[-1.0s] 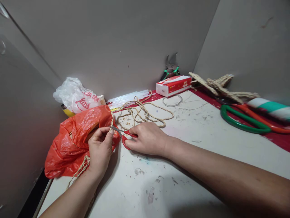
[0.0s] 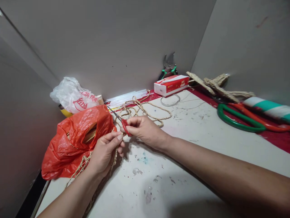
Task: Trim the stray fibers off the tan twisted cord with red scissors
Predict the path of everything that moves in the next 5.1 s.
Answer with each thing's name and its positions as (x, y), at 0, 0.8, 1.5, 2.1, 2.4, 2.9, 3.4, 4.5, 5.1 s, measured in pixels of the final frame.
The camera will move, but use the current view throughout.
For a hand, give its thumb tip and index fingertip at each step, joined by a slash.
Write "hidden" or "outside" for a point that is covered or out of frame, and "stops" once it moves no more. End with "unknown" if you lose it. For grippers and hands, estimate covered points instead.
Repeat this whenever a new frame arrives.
small red-handled scissors: (122, 121) (150, 92) (131, 109) (130, 110) (120, 128) (120, 128) (123, 127) (121, 132) (121, 131)
tan twisted cord: (121, 133) (132, 126) (126, 132) (118, 127) (106, 122) (106, 121) (105, 123) stops
left hand: (125, 136)/(125, 137) (128, 142)/(130, 139) (125, 138)/(129, 138) (117, 132)/(124, 132) (108, 128)/(112, 124) (109, 129)/(111, 124) (107, 127)/(111, 125) (108, 130)/(112, 118) (106, 129)/(112, 119)
right hand: (124, 129)/(128, 134) (142, 97)/(148, 103) (128, 117)/(133, 123) (129, 120)/(136, 126) (127, 137)/(130, 132) (124, 135)/(131, 132) (126, 133)/(133, 133) (126, 138)/(132, 137) (126, 136)/(135, 139)

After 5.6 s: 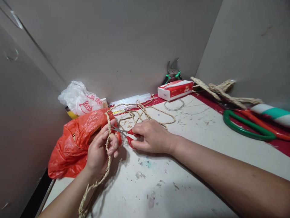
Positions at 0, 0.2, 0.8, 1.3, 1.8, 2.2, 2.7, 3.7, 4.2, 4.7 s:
small red-handled scissors: (126, 134) (125, 134) (125, 138) (127, 134) (134, 117) (131, 119) (130, 118) (126, 132) (125, 130) (128, 128)
tan twisted cord: (110, 127) (109, 127) (110, 129) (109, 129) (120, 128) (126, 132) (125, 132) (112, 125) (112, 125) (114, 127)
left hand: (110, 132)/(115, 120) (109, 132)/(115, 121) (108, 133)/(117, 122) (108, 133)/(117, 124) (118, 134)/(127, 131) (125, 138)/(132, 141) (125, 139)/(129, 134) (113, 132)/(113, 127) (112, 132)/(112, 127) (112, 133)/(115, 126)
right hand: (132, 140)/(138, 140) (132, 142)/(138, 142) (131, 143)/(141, 144) (132, 139)/(141, 143) (128, 124)/(133, 132) (127, 126)/(135, 134) (131, 128)/(132, 133) (130, 137)/(138, 137) (132, 137)/(135, 135) (132, 134)/(139, 138)

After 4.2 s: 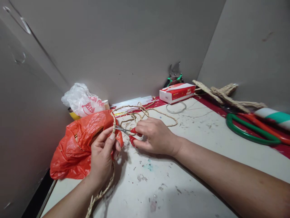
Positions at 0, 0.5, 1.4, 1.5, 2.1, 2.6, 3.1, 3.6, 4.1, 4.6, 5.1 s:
left hand: (115, 134)/(115, 129) (114, 135)/(117, 128) (115, 132)/(119, 126) (117, 132)/(120, 127) (113, 131)/(116, 131) (113, 131)/(115, 135) (113, 130)/(113, 142) (114, 130)/(114, 142) (113, 130)/(113, 141) (113, 131)/(120, 128) (115, 132)/(122, 132)

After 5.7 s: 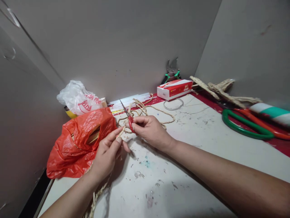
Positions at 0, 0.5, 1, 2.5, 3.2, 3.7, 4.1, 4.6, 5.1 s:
small red-handled scissors: (129, 117) (131, 115) (134, 112) (126, 132) (126, 132) (124, 134) (123, 134) (123, 134) (129, 121)
tan twisted cord: (122, 131) (127, 133) (129, 134) (111, 126) (110, 125) (111, 125) (109, 123) (111, 123) (113, 124)
left hand: (122, 137)/(124, 128) (128, 142)/(128, 130) (130, 142)/(135, 142) (113, 132)/(114, 129) (113, 131)/(113, 129) (115, 131)/(114, 129) stops
right hand: (129, 125)/(132, 132) (131, 122)/(137, 129) (133, 121)/(138, 126) (129, 137)/(136, 137) (130, 137)/(136, 137) (128, 141)/(135, 139) (128, 141)/(134, 140) (127, 141)/(134, 140) (132, 127)/(140, 134)

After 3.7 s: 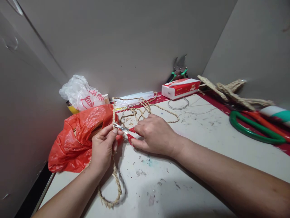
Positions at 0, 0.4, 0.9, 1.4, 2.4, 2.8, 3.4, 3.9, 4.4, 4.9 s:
small red-handled scissors: (126, 131) (126, 131) (126, 132) (133, 118) (143, 108) (144, 105) (145, 103) (143, 106) (139, 109) (140, 109)
tan twisted cord: (114, 122) (112, 120) (115, 120) (116, 121) (135, 131) (140, 133) (137, 130) (141, 137) (136, 137) (138, 139)
left hand: (118, 128)/(117, 126) (117, 128)/(117, 126) (119, 129)/(118, 126) (119, 129)/(118, 124) (136, 141)/(134, 145) (137, 144)/(137, 136) (134, 152)/(132, 130) (142, 155)/(135, 133) (137, 144)/(135, 145) (135, 148)/(135, 150)
right hand: (131, 139)/(138, 137) (131, 138)/(137, 138) (130, 138)/(136, 138) (136, 125)/(143, 132) (136, 112)/(144, 120) (138, 112)/(146, 119) (141, 113)/(145, 120) (142, 115)/(149, 123) (140, 119)/(147, 127) (139, 118)/(145, 125)

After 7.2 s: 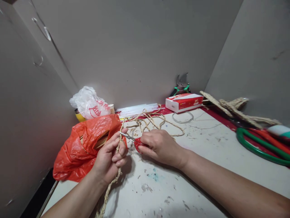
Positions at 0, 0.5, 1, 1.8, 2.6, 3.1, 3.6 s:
left hand: (120, 140)/(125, 131) (121, 140)/(126, 129) (119, 139)/(125, 130) (120, 139)/(126, 129) (128, 140)/(125, 138) (125, 139)/(125, 134) (126, 140)/(125, 135)
right hand: (138, 145)/(146, 149) (139, 149)/(143, 147) (140, 147)/(146, 147) (139, 146)/(147, 150) (141, 148)/(147, 148) (141, 147)/(144, 142) (140, 145)/(145, 143)

